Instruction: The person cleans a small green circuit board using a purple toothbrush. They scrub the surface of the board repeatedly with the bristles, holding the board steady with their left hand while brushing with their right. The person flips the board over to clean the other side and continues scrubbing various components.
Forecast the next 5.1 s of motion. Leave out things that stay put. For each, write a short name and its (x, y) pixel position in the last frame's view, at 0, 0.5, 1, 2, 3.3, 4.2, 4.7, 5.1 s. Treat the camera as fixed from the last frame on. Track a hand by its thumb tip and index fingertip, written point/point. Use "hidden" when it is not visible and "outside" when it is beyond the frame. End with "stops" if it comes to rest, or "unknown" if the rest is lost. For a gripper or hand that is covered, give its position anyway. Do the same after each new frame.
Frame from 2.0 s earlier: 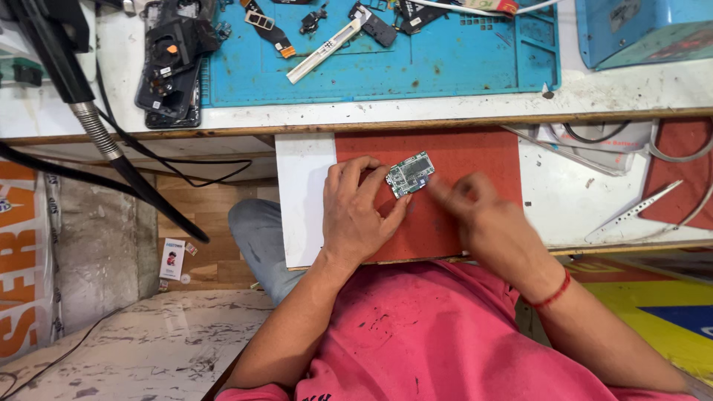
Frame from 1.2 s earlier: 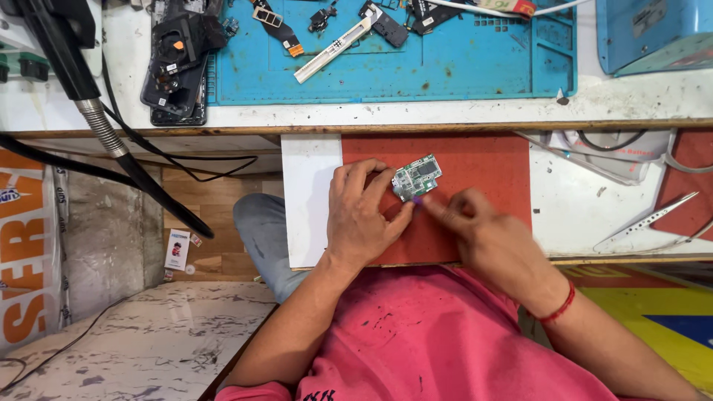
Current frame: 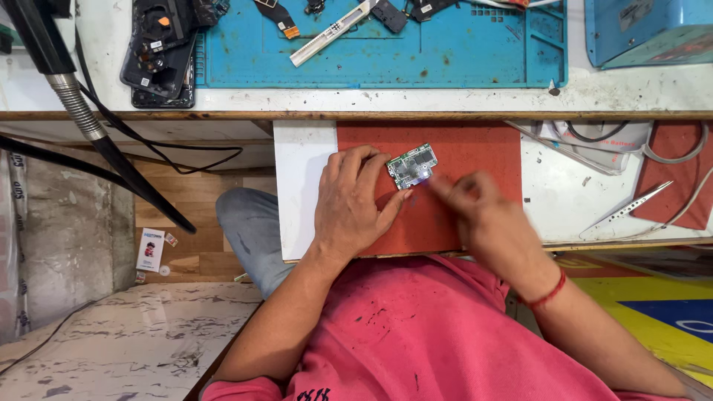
purple toothbrush: (426, 180) (433, 153) (436, 151) (421, 175) (436, 153) (437, 177) (426, 150) (419, 161)
right hand: (465, 213)/(432, 176) (467, 192)/(440, 155) (466, 191)/(442, 155) (460, 206)/(429, 175) (468, 192)/(441, 155) (466, 208)/(443, 168) (464, 185)/(432, 153) (458, 194)/(429, 162)

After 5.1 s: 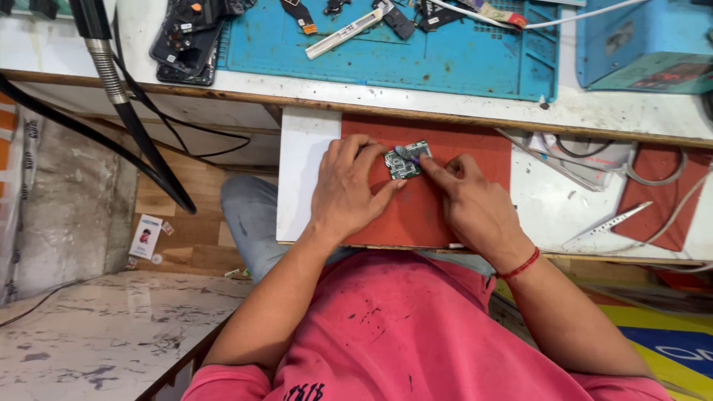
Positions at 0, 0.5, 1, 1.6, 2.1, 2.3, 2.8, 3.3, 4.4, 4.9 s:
purple toothbrush: (417, 160) (414, 185) (407, 189) (436, 152) (428, 156) (417, 170) (427, 160) (435, 151) (422, 169) (424, 166)
right hand: (451, 195)/(426, 163) (442, 206)/(412, 173) (447, 217)/(414, 182) (460, 188)/(440, 153) (453, 191)/(431, 158) (451, 201)/(425, 167) (455, 200)/(433, 161) (463, 190)/(439, 152) (459, 203)/(430, 168) (458, 196)/(430, 166)

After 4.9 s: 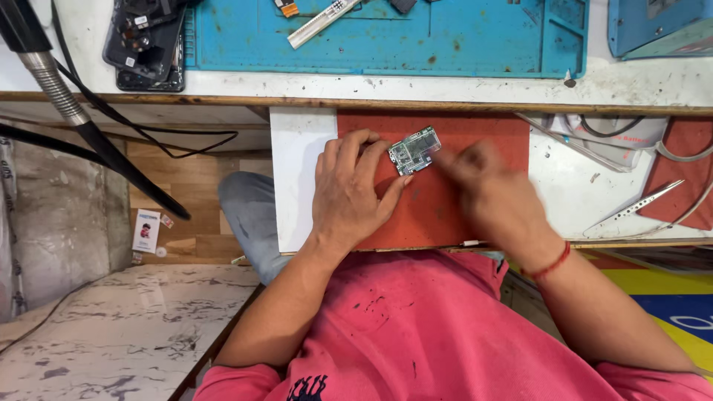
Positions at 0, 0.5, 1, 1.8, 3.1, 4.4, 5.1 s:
small green circuit board: (414, 150) (415, 151) (414, 152) (418, 159) (401, 151) (403, 160) (401, 158)
purple toothbrush: (431, 154) (431, 160) (442, 134) (367, 211) (395, 167) (397, 163) (405, 175)
left hand: (407, 178)/(389, 140) (407, 180)/(388, 144) (404, 177)/(391, 139) (373, 184)/(393, 197) (361, 219)/(380, 178) (372, 215)/(387, 170) (375, 223)/(387, 178)
right hand: (470, 184)/(437, 154) (470, 193)/(439, 156) (476, 173)/(449, 135) (410, 213)/(422, 162) (427, 168)/(430, 139) (428, 172)/(427, 148) (430, 175)/(432, 147)

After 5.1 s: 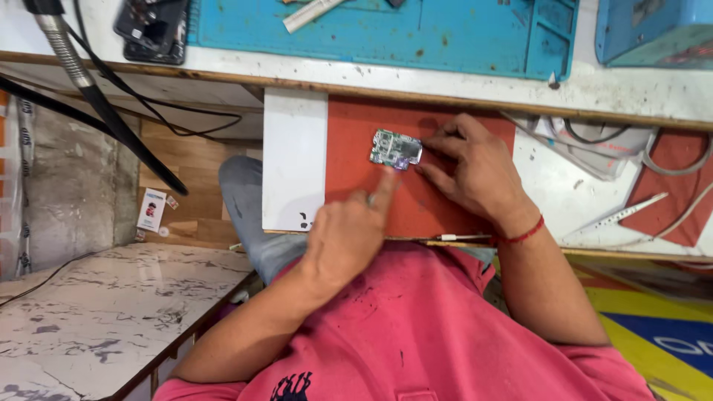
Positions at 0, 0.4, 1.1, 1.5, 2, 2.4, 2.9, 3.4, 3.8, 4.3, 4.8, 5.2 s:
small green circuit board: (396, 149) (399, 154) (396, 149) (395, 148) (393, 148) (395, 146) (397, 148) (399, 152) (394, 151) (385, 160) stops
purple toothbrush: (399, 166) (390, 168) (382, 163) (379, 161) (389, 176) (377, 158) (373, 151) (379, 155) (384, 166) (370, 161) (360, 156) (382, 177)
left hand: (368, 210)/(382, 168) (357, 203)/(375, 159) (350, 211)/(371, 170) (346, 204)/(365, 159) (355, 211)/(375, 167) (348, 208)/(366, 165) (354, 202)/(366, 158) (356, 208)/(369, 161) (357, 212)/(375, 168) (357, 211)/(362, 172) (348, 204)/(350, 164) (347, 217)/(370, 168)
right hand: (423, 167)/(426, 140) (415, 170)/(414, 135) (418, 165)/(413, 134) (417, 164)/(410, 134) (417, 164)/(412, 134) (418, 160)/(415, 133) (421, 163)/(417, 135) (422, 164)/(417, 138) (418, 165)/(416, 142) (412, 172)/(407, 146) stops

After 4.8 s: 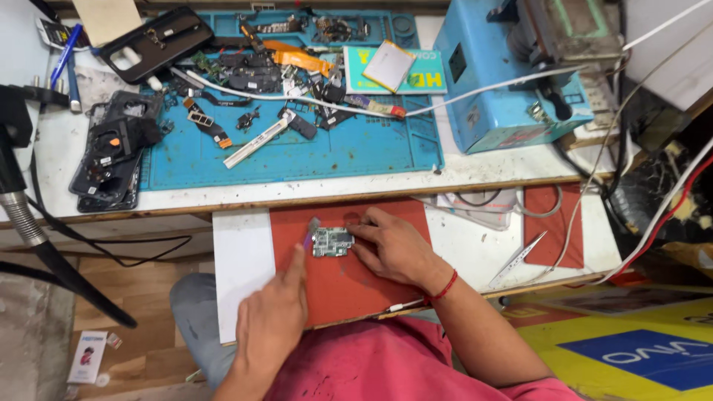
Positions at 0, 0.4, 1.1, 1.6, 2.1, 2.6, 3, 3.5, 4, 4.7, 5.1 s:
purple toothbrush: (308, 242) (331, 257) (331, 252) (333, 255) (337, 254) (337, 244) (327, 249) (321, 246) (312, 247) (327, 256) (315, 246)
left hand: (304, 287)/(300, 251) (305, 299)/(319, 251) (303, 301)/(317, 254) (305, 301)/(319, 257) (312, 288)/(324, 244) (323, 287)/(328, 243) (310, 292)/(318, 250) (310, 293)/(316, 253) (305, 291)/(306, 251) (305, 304)/(317, 257) (299, 290)/(306, 244)

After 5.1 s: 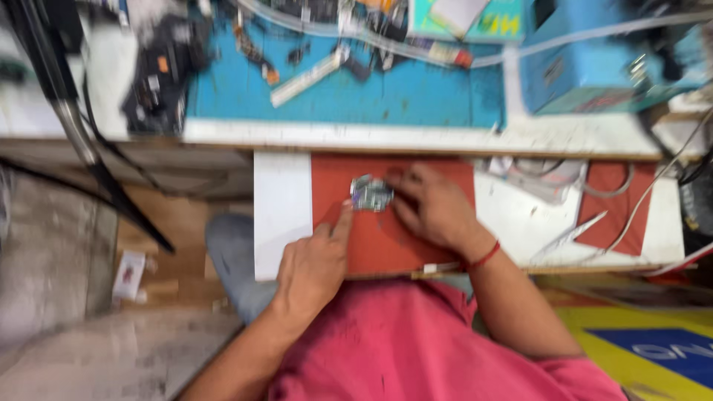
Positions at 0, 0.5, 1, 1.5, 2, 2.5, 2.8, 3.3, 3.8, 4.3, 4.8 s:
small green circuit board: (372, 194) (373, 191) (372, 189) (368, 188) (372, 192) (372, 192) (367, 196) (367, 196) (357, 190) (355, 189) (367, 187)
purple toothbrush: (354, 199) (348, 198) (368, 207) (367, 216) (355, 197) (367, 224) (356, 224) (460, 172) (382, 177) (378, 182) (367, 200)
left hand: (332, 241)/(345, 196) (324, 244)/(338, 200) (335, 247)/(349, 212) (340, 255)/(355, 219) (330, 245)/(343, 202) (342, 257)/(356, 221) (343, 222)/(363, 212) (369, 211)/(358, 173) (365, 210)/(342, 186) stops
right hand: (396, 203)/(387, 177) (395, 197)/(389, 175) (395, 199)/(388, 175) (391, 194)/(384, 171) (393, 198)/(387, 175) (396, 198)/(389, 175) (371, 249)/(366, 227) (449, 185)/(441, 174) (406, 218)/(379, 184) stops

